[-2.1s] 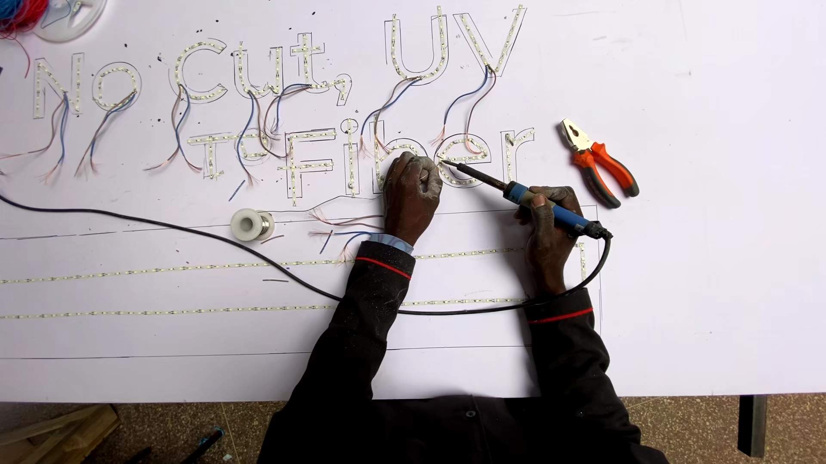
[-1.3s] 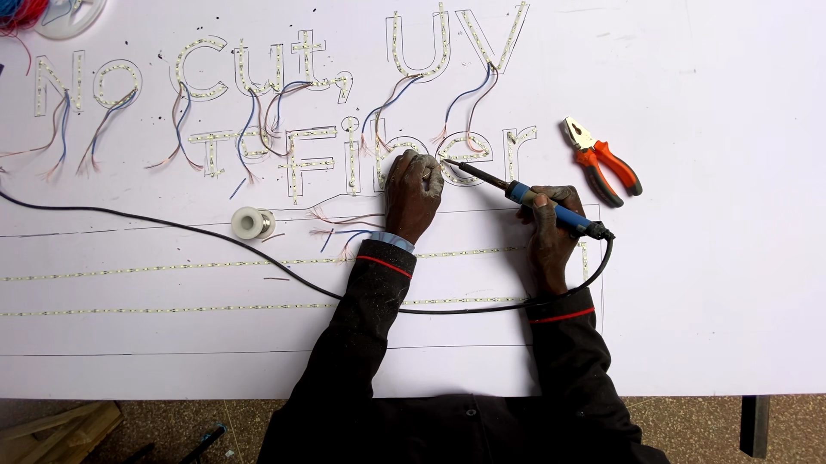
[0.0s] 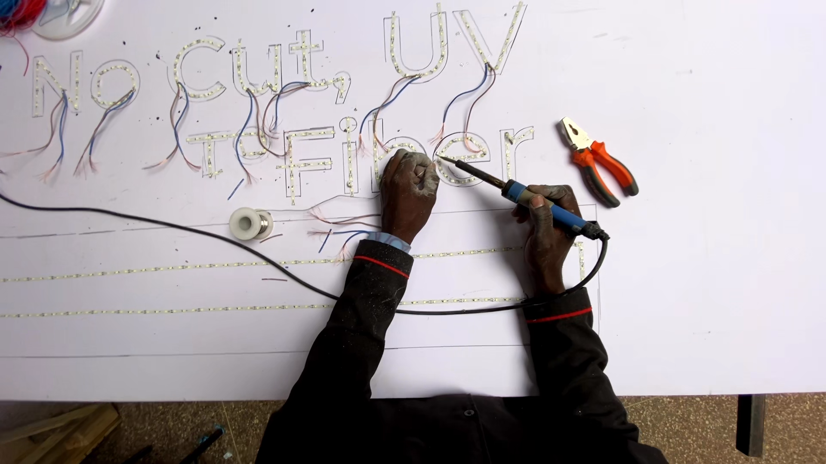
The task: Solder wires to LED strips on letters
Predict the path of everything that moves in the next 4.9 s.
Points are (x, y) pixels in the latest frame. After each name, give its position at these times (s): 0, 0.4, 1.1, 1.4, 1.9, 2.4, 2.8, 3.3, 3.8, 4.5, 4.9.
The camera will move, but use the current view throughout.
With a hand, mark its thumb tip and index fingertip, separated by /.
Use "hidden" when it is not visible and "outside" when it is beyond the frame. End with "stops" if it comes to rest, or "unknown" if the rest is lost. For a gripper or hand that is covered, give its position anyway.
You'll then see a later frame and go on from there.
blue-handled soldering iron: (518, 193) (519, 192) (519, 196) (523, 194) (519, 195) (520, 196) (535, 194) (552, 221) (540, 220) (540, 157) (537, 163)
left hand: (431, 166)/(427, 170) (425, 159)/(422, 164) (404, 172)/(402, 170) (399, 173)/(398, 171) (396, 180)/(399, 175) (395, 181)/(398, 175) (387, 176)/(391, 170) (376, 218)/(378, 215) (402, 227)/(397, 228) (437, 167)/(438, 172) (437, 163)/(438, 169)
right hand: (536, 194)/(532, 190) (538, 194)/(532, 188) (539, 193)/(531, 189) (545, 193)/(538, 187) (537, 196)/(533, 188) (540, 196)/(535, 192) (562, 201)/(552, 191) (579, 229)/(570, 224) (564, 225)/(557, 219) (562, 153)/(552, 149) (562, 157)/(555, 157)

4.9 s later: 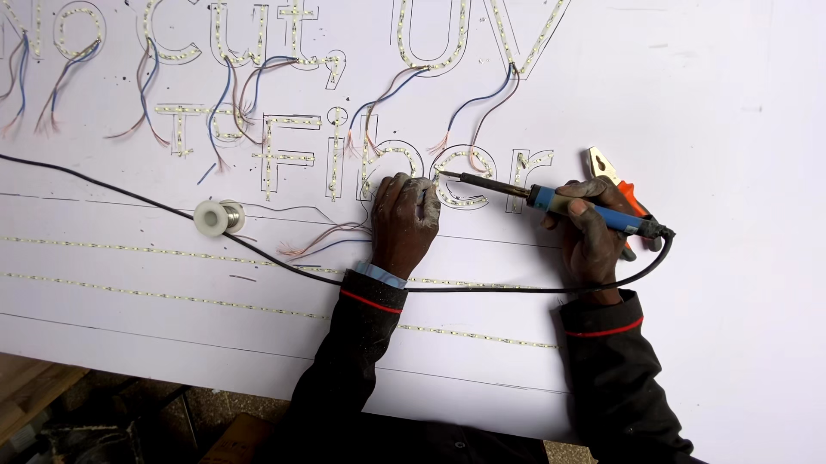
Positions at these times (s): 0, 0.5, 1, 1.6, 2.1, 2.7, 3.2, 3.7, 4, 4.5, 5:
blue-handled soldering iron: (545, 200) (536, 204) (535, 205) (533, 206) (533, 207) (535, 207) (544, 204) (548, 201) (566, 204) (548, 241) (537, 239)
short blue wire: (432, 171) (432, 177) (431, 177) (431, 178) (431, 178) (431, 177) (433, 177) (434, 173) (435, 169) (401, 208) (401, 208)
left hand: (429, 183)/(429, 190) (428, 183)/(424, 193) (428, 183)/(426, 193) (429, 184)/(426, 192) (428, 184)/(427, 192) (431, 185)/(430, 191) (428, 184)/(427, 190) (426, 185)/(426, 191) (426, 193)/(432, 181) (370, 231)/(374, 229) (360, 235)/(357, 232)
right hand: (574, 200)/(567, 195) (556, 208)/(553, 198) (556, 211)/(553, 201) (555, 211)/(553, 203) (553, 213)/(555, 206) (555, 213)/(556, 207) (564, 209)/(565, 203) (575, 207)/(573, 201) (602, 214)/(590, 212) (582, 254)/(567, 251) (570, 249)/(557, 233)

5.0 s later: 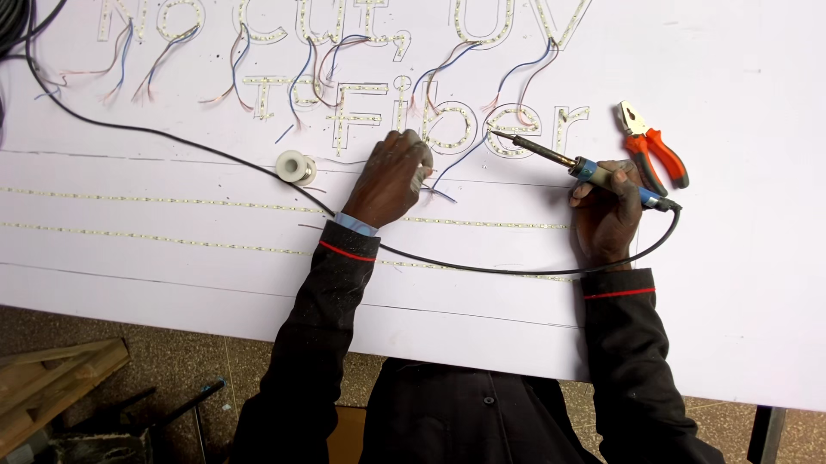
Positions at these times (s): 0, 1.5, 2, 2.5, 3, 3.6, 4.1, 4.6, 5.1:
blue-handled soldering iron: (585, 169) (604, 106) (599, 115) (590, 135) (590, 140) (593, 132) stops
left hand: (427, 172)/(424, 170) (337, 65)/(335, 61) (501, 136)/(496, 133) (495, 132)/(495, 132) stops
right hand: (617, 171)/(602, 163) (636, 104)/(619, 104) (628, 115)/(614, 112) (614, 132)/(610, 132) (611, 135)/(610, 137) (614, 126)/(607, 130) (616, 119)/(609, 127) (615, 123)/(609, 128) (621, 122)/(615, 126)

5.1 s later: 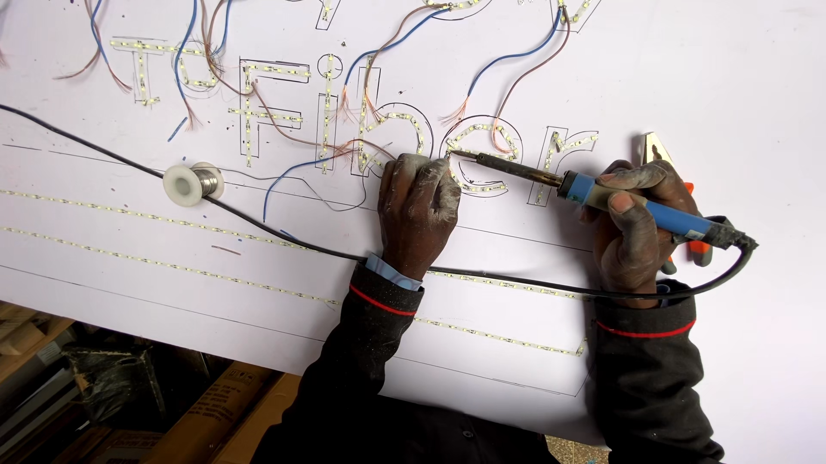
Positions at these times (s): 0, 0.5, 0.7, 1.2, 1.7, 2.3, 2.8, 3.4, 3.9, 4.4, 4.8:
blue-handled soldering iron: (583, 191) (585, 188) (584, 191) (588, 187) (713, 197) (616, 281) (619, 296) (614, 295) (647, 254) (752, 139) (712, 229)
white spool of solder wire: (191, 183) (191, 183) (191, 183) (191, 183) (191, 183) (191, 183) (191, 183) (191, 183) (181, 219) (234, 149) (239, 146)
short brown wire: (369, 143) (369, 143) (369, 146) (370, 146) (360, 160) (354, 173) (359, 198) (393, 174) stops
short blue wire: (284, 174) (284, 174) (284, 174) (284, 174) (284, 174) (284, 174) (284, 174) (284, 174) (236, 197) (295, 154) (297, 150)
short brown wire: (277, 129) (277, 129) (277, 129) (277, 129) (277, 129) (277, 129) (277, 129) (277, 129) (277, 129) (293, 139) (288, 136)
left hand: (435, 167)/(447, 164) (432, 167)/(444, 169) (431, 169)/(442, 175) (438, 169)/(442, 169) (445, 186)/(440, 176) (442, 221)/(442, 182) (352, 213)/(326, 217) (363, 162)/(360, 162) (369, 185)/(378, 175) (531, 168)/(526, 166) (523, 169)/(529, 170)
right hand: (617, 197)/(612, 189) (620, 196)/(613, 189) (618, 197)/(607, 188) (621, 192)/(613, 187) (764, 238)/(755, 208) (626, 304)/(632, 281) (652, 325)/(639, 296) (648, 323)/(639, 294) (690, 298)/(674, 249) (801, 174)/(782, 143) (759, 222)/(748, 243)

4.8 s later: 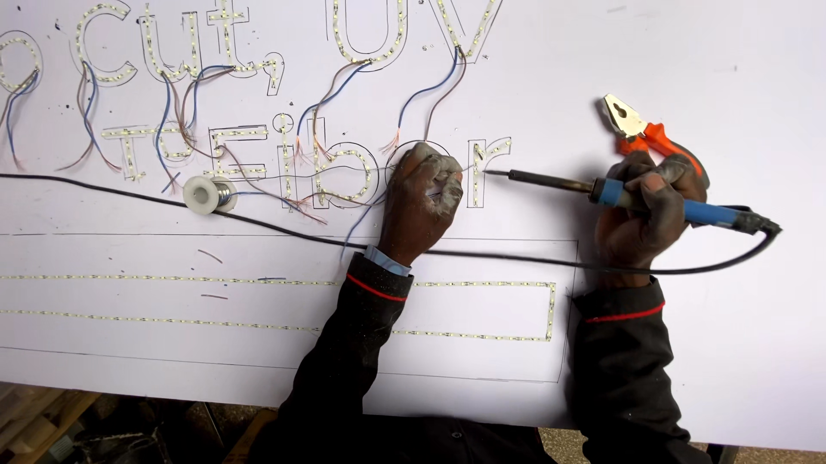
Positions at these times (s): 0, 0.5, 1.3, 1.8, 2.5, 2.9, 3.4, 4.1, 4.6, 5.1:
blue-handled soldering iron: (617, 195) (604, 188) stops
right hand: (649, 181)/(649, 201) (636, 171)/(628, 195) (632, 170)/(639, 192) (630, 173)/(634, 194) stops

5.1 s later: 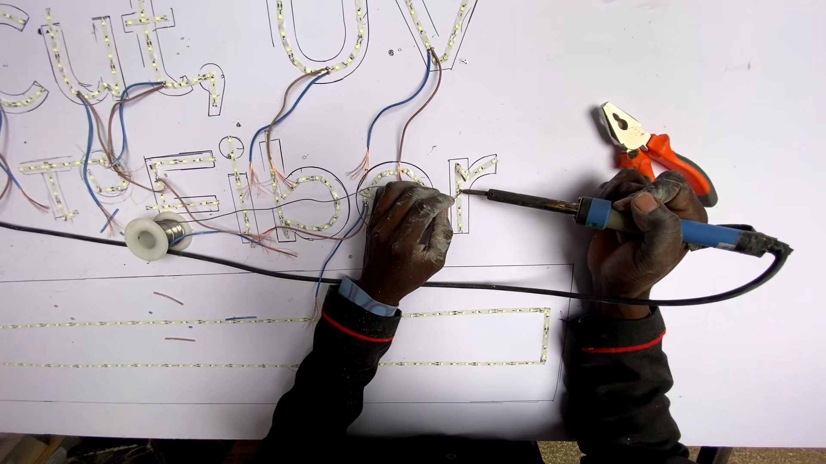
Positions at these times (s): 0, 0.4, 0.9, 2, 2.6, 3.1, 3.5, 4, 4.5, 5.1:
blue-handled soldering iron: (605, 214) (606, 214) (606, 214) (660, 204) (601, 229) stops
left hand: (437, 204)/(449, 202) (435, 204)/(449, 203) (440, 202)/(449, 200) (420, 204)/(441, 198) (426, 206)/(446, 198) stops
right hand: (641, 200)/(634, 217) (643, 201)/(636, 218) (644, 199)/(633, 219) (711, 204)/(713, 222) (634, 215)/(629, 234) (632, 219)/(626, 232) (631, 220)/(624, 236) (632, 217)/(627, 231) (636, 220)/(632, 234) (636, 223)/(628, 234)

